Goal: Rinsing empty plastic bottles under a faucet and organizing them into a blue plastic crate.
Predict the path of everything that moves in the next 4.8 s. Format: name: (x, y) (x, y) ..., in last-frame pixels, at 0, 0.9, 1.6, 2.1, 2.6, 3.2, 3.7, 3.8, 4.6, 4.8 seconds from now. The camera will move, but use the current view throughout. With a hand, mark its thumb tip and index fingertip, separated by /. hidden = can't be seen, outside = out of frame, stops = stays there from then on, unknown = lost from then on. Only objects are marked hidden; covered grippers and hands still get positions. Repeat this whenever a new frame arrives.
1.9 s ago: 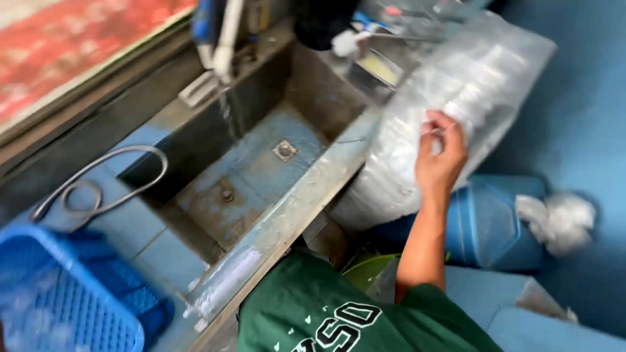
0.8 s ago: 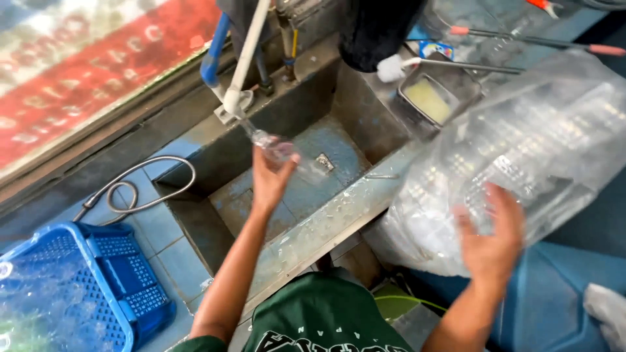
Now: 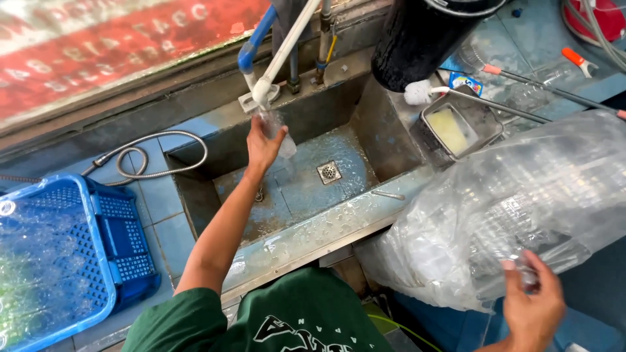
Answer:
clear plastic bottle: (277, 132) (219, 207) (231, 214) (230, 221) outside (61, 210) hidden hidden hidden hidden
clear plastic bottle: (523, 271) (276, 131) (287, 169) (294, 170) (73, 195) (77, 202) hidden hidden hidden hidden
clear plastic bottle: hidden hidden hidden hidden hidden hidden hidden hidden (520, 300) (426, 219)
left hand: (285, 126)/(266, 116) (214, 183)/(233, 191) (212, 190)/(225, 194) (209, 199)/(226, 203) outside (59, 236)/(32, 216) (44, 230)/outside (90, 219)/(43, 194) (469, 303)/(497, 258) (429, 234)/(427, 193)
right hand: (509, 262)/(528, 252) (270, 123)/(275, 109) (293, 153)/(287, 160) (273, 160)/(257, 173) (75, 166)/(80, 149) (51, 201)/(44, 185) (194, 221)/(190, 202) (351, 236)/(350, 223) (541, 320)/(562, 317) (523, 284)/(541, 272)

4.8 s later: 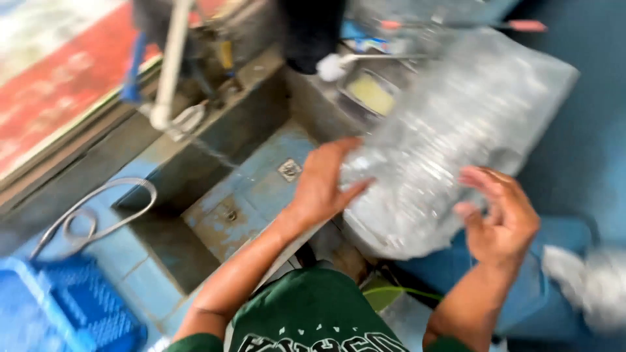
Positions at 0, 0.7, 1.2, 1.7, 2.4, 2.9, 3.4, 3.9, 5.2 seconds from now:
clear plastic bottle: (360, 166) (199, 137) (222, 172) (172, 230) (197, 249) (124, 282) (26, 298) (37, 308) (37, 308)
clear plastic bottle: hidden (513, 180) (309, 150) (225, 134) (261, 174) (265, 177) (197, 178) (112, 267) hidden
left hand: (366, 178)/(352, 142) (214, 137)/(192, 130) (202, 152)/(215, 156) (144, 212)/(175, 208) (172, 235)/(195, 230) (85, 272)/(84, 253) (45, 289)/outside outside (93, 235)/(47, 210)
right hand: (454, 191)/(467, 176) (507, 213)/(537, 179) (286, 189)/(294, 149) (221, 157)/(221, 132) (243, 167)/(250, 181) (240, 175)/(249, 184) (176, 184)/(169, 185) (77, 334)/(59, 285) (435, 185)/(453, 169)

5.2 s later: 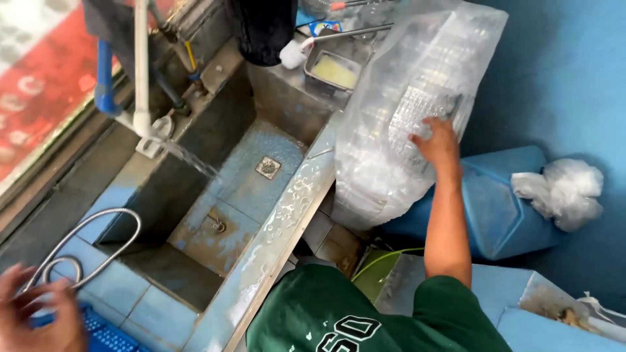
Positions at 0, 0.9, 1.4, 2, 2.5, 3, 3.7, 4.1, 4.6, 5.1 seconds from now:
clear plastic bottle: (416, 122) (390, 147) (181, 154) (205, 171) (186, 218) (179, 254) outside outside stops
clear plastic bottle: hidden hidden (414, 121) (421, 124) (198, 155) (204, 159) (233, 192) (221, 221) outside outside
left hand: (101, 261)/(43, 245) (392, 163)/(390, 124) (193, 150)/(168, 147) (184, 156)/(182, 153) (169, 200)/(193, 200) (141, 238)/(159, 235) outside outside outside/(117, 341) outside
right hand: (413, 138)/(425, 120) (443, 163)/(440, 147) (407, 134)/(421, 113) (389, 155)/(400, 107) (210, 175)/(207, 153) (210, 185)/(210, 163) (234, 196)/(240, 169) (224, 219)/(227, 189) (188, 341)/(150, 320) (155, 342)/(125, 316)

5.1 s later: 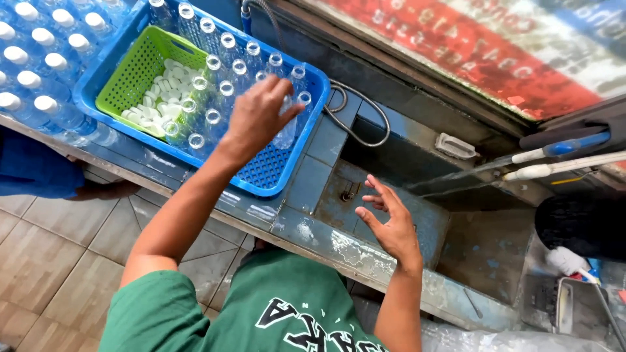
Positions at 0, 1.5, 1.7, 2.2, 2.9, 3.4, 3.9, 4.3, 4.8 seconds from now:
clear plastic bottle: (285, 123) hidden hidden (292, 136) stops
clear plastic bottle: hidden outside outside outside (448, 178) (442, 197) (413, 175) (401, 183) (380, 189)
clear plastic bottle: hidden hidden hidden hidden outside outside outside (562, 349) (447, 172)
left hand: (301, 110)/(288, 95) (326, 100)/(308, 111) (439, 212)/(463, 187) outside (472, 182)/(464, 158) (466, 173)/(441, 156) (435, 167)/(436, 187) (425, 167)/(427, 189) (418, 162)/(389, 139)
right hand: (358, 209)/(369, 177) outside outside outside outside outside outside (530, 333)/(587, 351) (438, 172)/(462, 166)

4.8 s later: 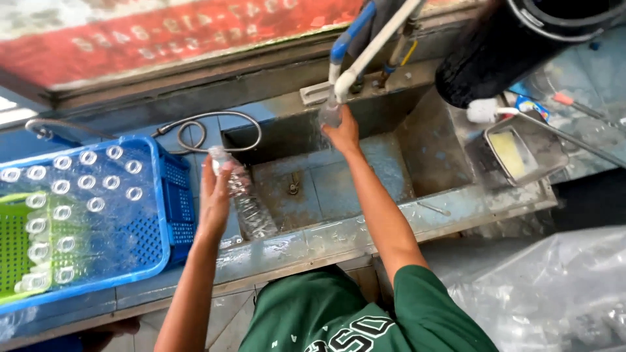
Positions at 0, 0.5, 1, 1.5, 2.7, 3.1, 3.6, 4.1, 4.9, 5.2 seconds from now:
clear plastic bottle: (245, 196) (11, 225) (97, 228) hidden (105, 238) stops
clear plastic bottle: (330, 119) (343, 136) (332, 149) (293, 160) (287, 207) (304, 209) (302, 208) (286, 198) (124, 220) (145, 214)
left hand: (234, 159)/(216, 151) (44, 219)/outside (118, 224)/(80, 212) (119, 229)/(68, 203) (269, 204)/(282, 206) (282, 213)/(294, 217) (292, 200)/(308, 215) (282, 208)/(284, 209) (134, 253)/(106, 240) (181, 239)/(168, 232)
right hand: (321, 126)/(338, 104) (334, 142)/(345, 125) (334, 130)/(323, 152) (294, 134)/(278, 149) (327, 197)/(305, 200) (342, 186)/(328, 208) (328, 171)/(326, 191) (325, 156)/(322, 158) (132, 231)/(114, 208) (155, 223)/(127, 203)

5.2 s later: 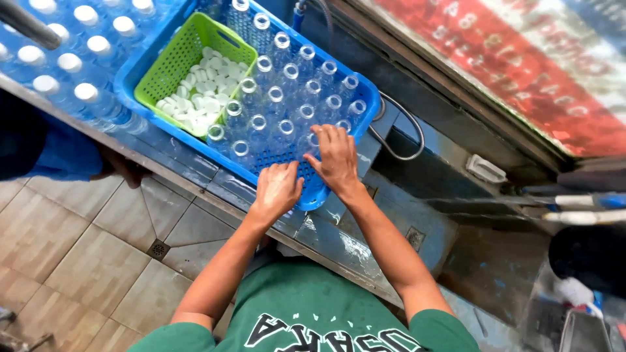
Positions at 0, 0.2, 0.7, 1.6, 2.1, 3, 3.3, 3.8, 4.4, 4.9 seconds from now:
clear plastic bottle: (312, 147) (305, 160) stops
clear plastic bottle: hidden hidden hidden outside (468, 215) (447, 214) (425, 204) (376, 219) (361, 208) (375, 232)
clear plastic bottle: hidden hidden hidden hidden outside (491, 321) (491, 265) (468, 205) (428, 194) (438, 198)
left hand: (303, 183)/(297, 167) (300, 185)/(291, 180) unknown
right hand: (306, 158)/(312, 128) (307, 171)/(319, 136) outside outside outside unknown

